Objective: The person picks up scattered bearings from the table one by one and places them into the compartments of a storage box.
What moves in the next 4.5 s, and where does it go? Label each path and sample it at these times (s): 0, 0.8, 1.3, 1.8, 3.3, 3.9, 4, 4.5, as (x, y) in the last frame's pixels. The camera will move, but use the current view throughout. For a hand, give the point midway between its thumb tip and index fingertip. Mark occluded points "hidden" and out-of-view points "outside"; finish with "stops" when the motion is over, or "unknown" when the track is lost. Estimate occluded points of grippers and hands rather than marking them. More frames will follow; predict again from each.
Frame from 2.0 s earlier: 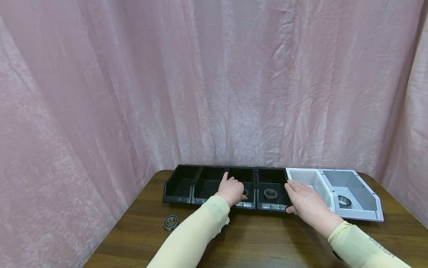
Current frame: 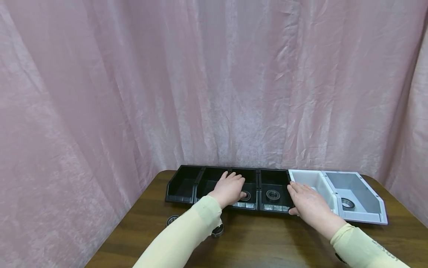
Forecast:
left hand: (243, 186) (239, 191) (234, 202) (227, 214) (219, 230) stops

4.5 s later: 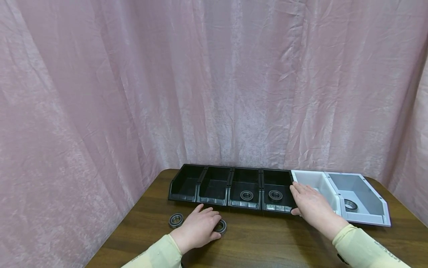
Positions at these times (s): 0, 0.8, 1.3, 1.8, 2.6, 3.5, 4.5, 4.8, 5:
metal ball bearing: (219, 226) (219, 226) (219, 226) (221, 227) (223, 213) (221, 194) (216, 185) stops
left hand: (219, 228) (219, 228) (219, 229) (221, 229) (222, 214) (220, 194) (215, 186) stops

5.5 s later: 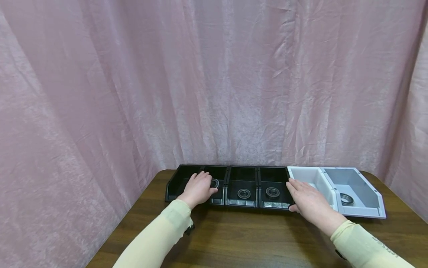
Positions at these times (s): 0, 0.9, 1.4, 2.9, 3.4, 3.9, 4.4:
metal ball bearing: (213, 184) (215, 187) (215, 188) (215, 192) stops
left hand: (212, 184) (214, 188) (214, 188) (214, 195) stops

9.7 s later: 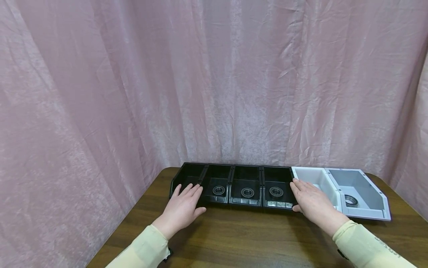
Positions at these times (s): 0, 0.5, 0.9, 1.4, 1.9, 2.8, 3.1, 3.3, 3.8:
left hand: (202, 198) (196, 201) (193, 204) (189, 206) (184, 212) (180, 218) (179, 220) stops

